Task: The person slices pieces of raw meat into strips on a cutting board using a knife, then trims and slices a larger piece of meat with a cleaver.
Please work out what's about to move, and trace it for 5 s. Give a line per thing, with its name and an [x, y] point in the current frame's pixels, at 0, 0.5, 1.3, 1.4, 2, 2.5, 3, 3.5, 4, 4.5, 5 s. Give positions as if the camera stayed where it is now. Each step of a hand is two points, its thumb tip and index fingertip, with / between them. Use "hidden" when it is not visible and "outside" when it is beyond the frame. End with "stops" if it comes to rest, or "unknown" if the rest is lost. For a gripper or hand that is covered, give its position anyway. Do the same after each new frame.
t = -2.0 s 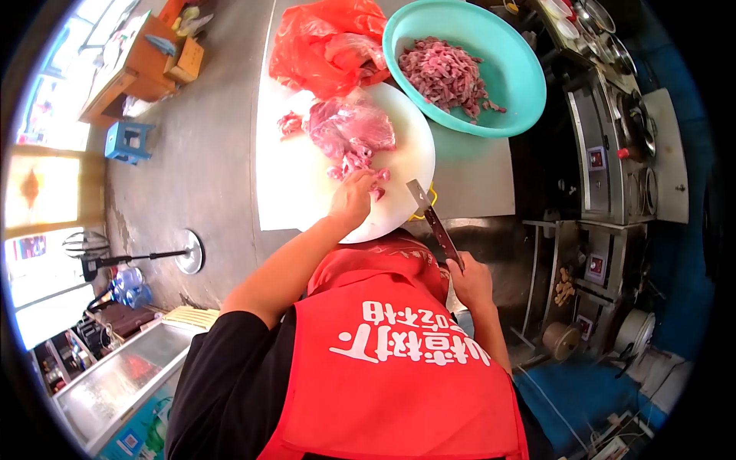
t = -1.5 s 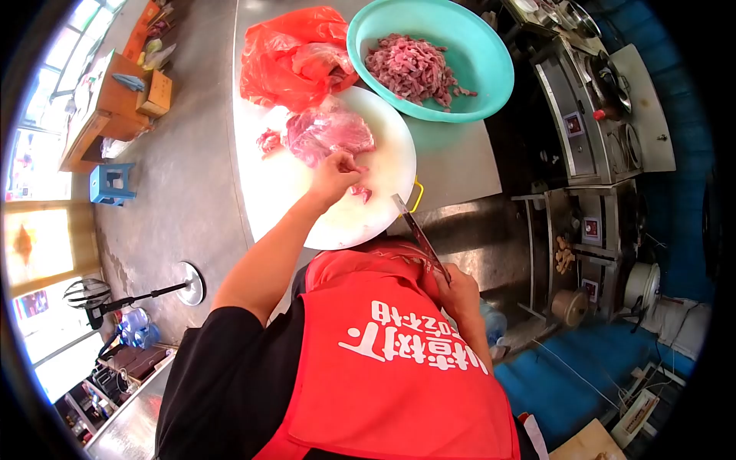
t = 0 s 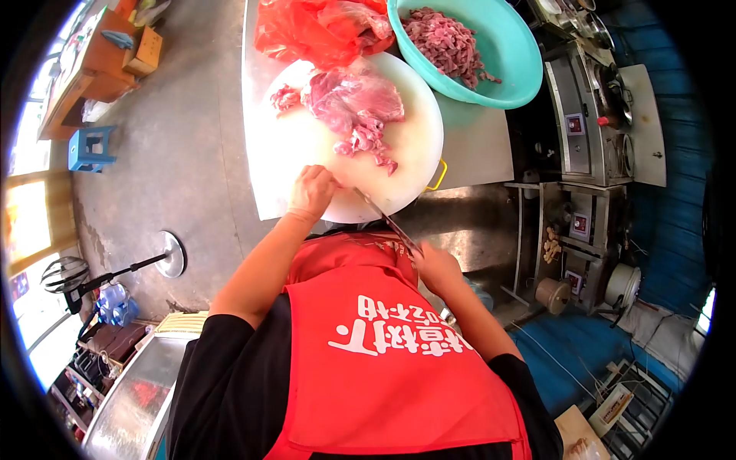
steel cleaver: [389, 221] [418, 204] [402, 207] [401, 206] [398, 202] [400, 203] [370, 205] [407, 228] [408, 201] [392, 213] [372, 207]
small piece of raw meat: [338, 186] [371, 163] hidden hidden hidden hidden hidden hidden hidden hidden hidden
small piece of raw meat: hidden hidden [335, 132] [329, 134] [348, 181] [347, 183] stops
left hand: [328, 182]/[333, 182] [361, 177]/[371, 172] [329, 117]/[338, 124] [317, 121]/[328, 130] [343, 181]/[345, 179] [331, 189]/[338, 179] [343, 195]/[355, 186] [342, 194]/[348, 187] [337, 190]/[341, 186] stops
right hand: [413, 253]/[422, 253] [430, 246]/[433, 249] [418, 245]/[420, 244] [419, 244]/[421, 244] [415, 242]/[419, 240] [414, 246]/[419, 245] [397, 239]/[403, 236] [433, 264]/[440, 264] [425, 247]/[428, 251] [416, 254]/[422, 252] [400, 236]/[407, 236]

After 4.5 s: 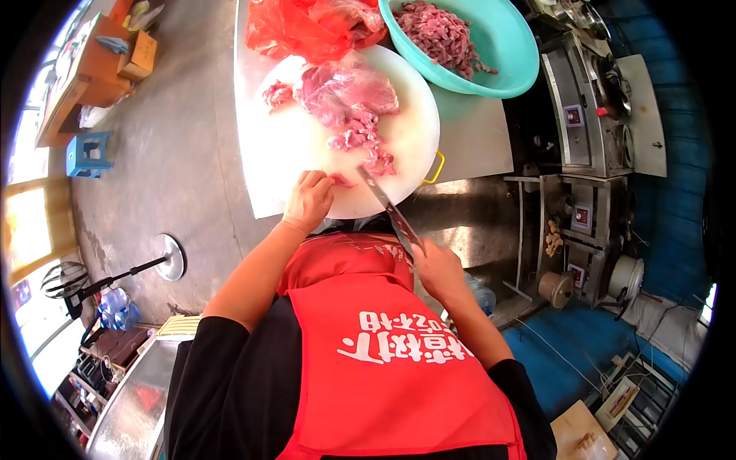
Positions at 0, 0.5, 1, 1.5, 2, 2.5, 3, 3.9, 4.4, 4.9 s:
steel cleaver: [389, 207] [368, 201] [410, 201] [386, 217] [401, 196] [367, 192] [356, 185] [349, 197] [360, 200] [396, 195]
small piece of raw meat: [342, 181] [344, 182] [363, 168] hidden hidden hidden hidden hidden hidden hidden
small piece of raw meat: hidden hidden hidden [356, 139] [357, 170] [340, 175] [335, 172] [325, 175] [328, 180] hidden
left hand: [328, 188]/[332, 184] [327, 188]/[334, 180] [359, 180]/[361, 175] [350, 143]/[349, 141] [351, 173]/[349, 168] [331, 185]/[340, 177] [326, 188]/[337, 176] [320, 186]/[324, 179] [317, 187]/[324, 183] [330, 152]/[332, 145]
right hand: [414, 248]/[421, 247] [398, 231]/[405, 230] [422, 247]/[425, 249] [408, 251]/[413, 251] [418, 238]/[421, 241] [398, 229]/[404, 226] [387, 223]/[394, 219] [385, 228]/[393, 225] [394, 234]/[404, 232] [413, 237]/[415, 237]

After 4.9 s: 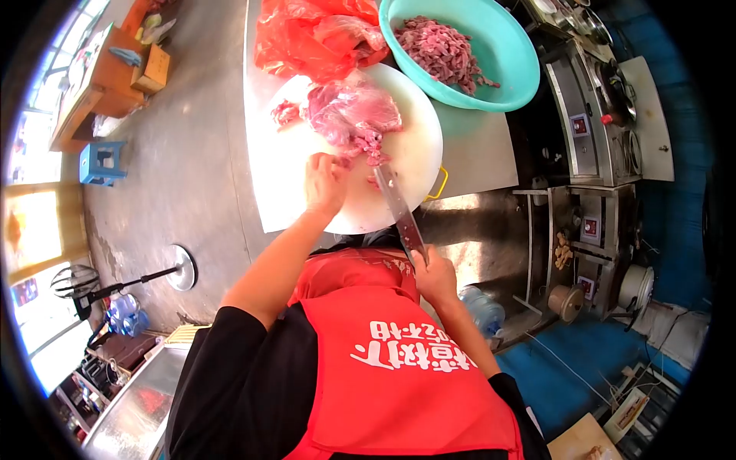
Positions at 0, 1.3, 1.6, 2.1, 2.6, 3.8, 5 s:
steel cleaver: [399, 210] [376, 218] [381, 219] [340, 199] [393, 223] [418, 213] [367, 211]
small piece of raw meat: [343, 162] [341, 194] [333, 192] [337, 192] [331, 193] [359, 177] hidden
left hand: [335, 169]/[337, 162] [331, 196]/[330, 194] [312, 191]/[319, 178] [330, 202]/[337, 194] [324, 204]/[327, 196] [352, 181]/[358, 169] [327, 202]/[330, 199]
right hand: [416, 252]/[418, 252] [397, 260]/[399, 259] [401, 262]/[403, 261] [374, 230]/[383, 230] [422, 258]/[429, 257] [427, 258]/[427, 257] [392, 250]/[399, 250]

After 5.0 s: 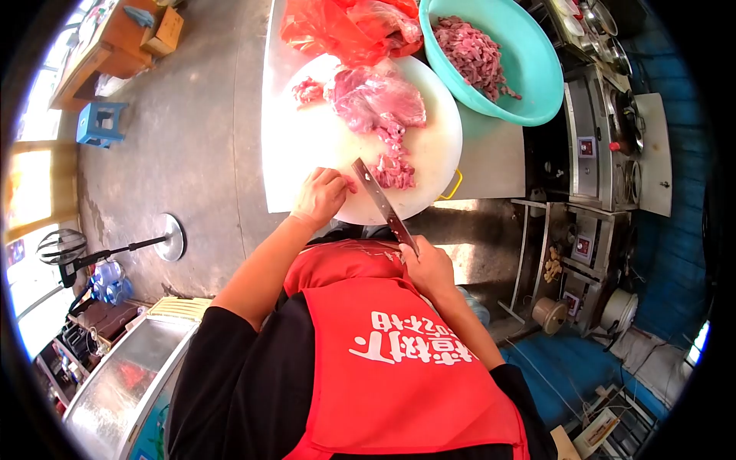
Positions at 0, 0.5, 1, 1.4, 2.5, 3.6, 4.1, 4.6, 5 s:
steel cleaver: [383, 204] [384, 208] [377, 210] [405, 238] [382, 223] [412, 204] [365, 197] [401, 225] [423, 206]
small piece of raw meat: hidden hidden hidden hidden [378, 139] [357, 177] [349, 184] [345, 186] [377, 175]
left hand: [343, 190]/[346, 186] [342, 189]/[347, 185] [340, 189]/[344, 185] [334, 182]/[334, 180] [374, 147]/[372, 141] [340, 185]/[348, 178] [340, 191]/[351, 183] [333, 182]/[335, 178] [372, 182]/[377, 176]
right hand: [404, 246]/[409, 247] [403, 249]/[411, 250] [402, 245]/[411, 244] [426, 274]/[434, 274] [406, 258]/[410, 255] [424, 248]/[425, 247] [398, 230]/[408, 231] [429, 258]/[438, 259] [432, 250]/[435, 251]

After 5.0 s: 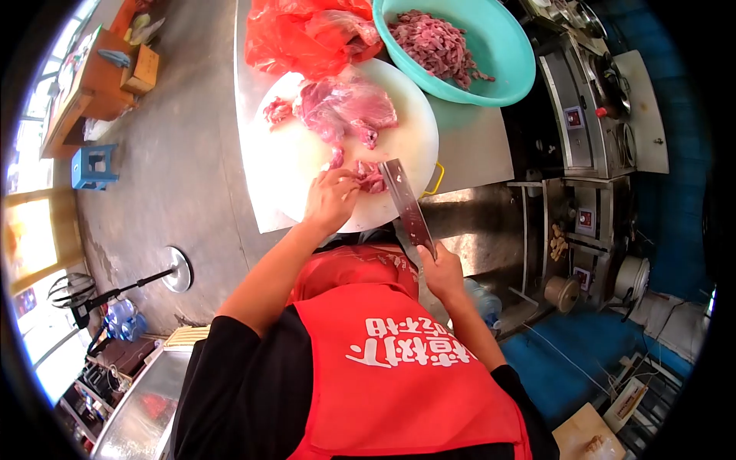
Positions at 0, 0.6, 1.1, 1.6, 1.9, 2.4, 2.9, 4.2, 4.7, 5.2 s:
steel cleaver: [406, 205] [373, 221] [375, 204] [331, 194] [383, 231] [342, 206] [365, 219] [400, 184] [521, 91] [491, 144]
small pile of meat strips: [370, 177] [370, 177] [370, 177] [370, 177] [370, 177] [370, 177] [370, 177] [381, 177] [451, 33] [439, 38]
small piece of raw meat: [336, 158] [333, 164] [332, 194] [332, 192] [332, 197] [324, 195] [323, 197] hidden hidden hidden
left hand: [350, 189]/[354, 182] [333, 168]/[330, 166] [319, 203]/[327, 194] [325, 207]/[333, 194] [319, 204]/[325, 193] [315, 200]/[320, 195] [307, 197]/[313, 192] [382, 192]/[374, 156] [451, 32]/[449, 9] [371, 121]/[379, 112]
right hand: [420, 248]/[425, 248] [398, 255]/[403, 256] [400, 245]/[405, 245] [362, 230]/[371, 226] [407, 256]/[415, 254] [373, 242]/[383, 240] [396, 252]/[407, 251] [408, 226]/[413, 235] [504, 136]/[502, 149] [479, 192]/[479, 199]

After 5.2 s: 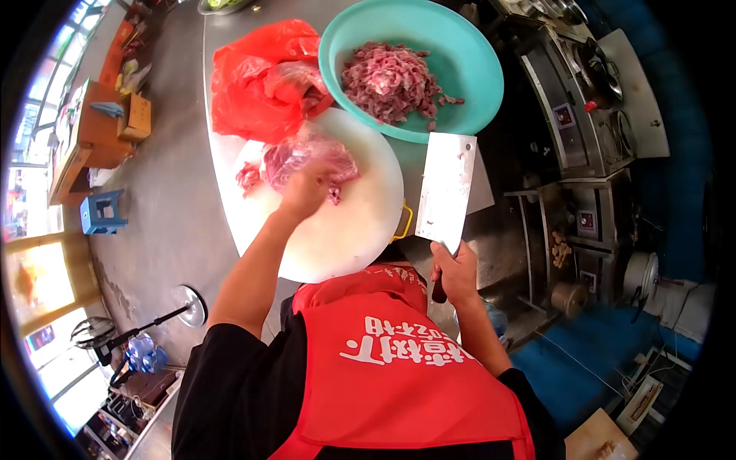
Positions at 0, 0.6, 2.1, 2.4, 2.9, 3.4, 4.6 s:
steel cleaver: [445, 191] [415, 229] [378, 269] [332, 257] [370, 268] [319, 249] [361, 256]
small piece of raw meat: hidden [313, 200] [320, 246] [321, 244] [317, 247] [312, 245] hidden
small piece of raw meat: [335, 194] [335, 194] [335, 194] [335, 194] [335, 194] [335, 194] [300, 214]
left hand: [328, 181]/[335, 170] [316, 197]/[316, 194] [313, 251]/[317, 247] [313, 250]/[316, 246] [307, 252]/[309, 247] [308, 252]/[312, 246] [294, 221]/[293, 215]
right hand: [434, 243]/[435, 249] [404, 278]/[403, 279] [407, 300]/[418, 299] [362, 286]/[373, 284] [398, 301]/[408, 300] [349, 281]/[359, 279] [381, 291]/[390, 291]

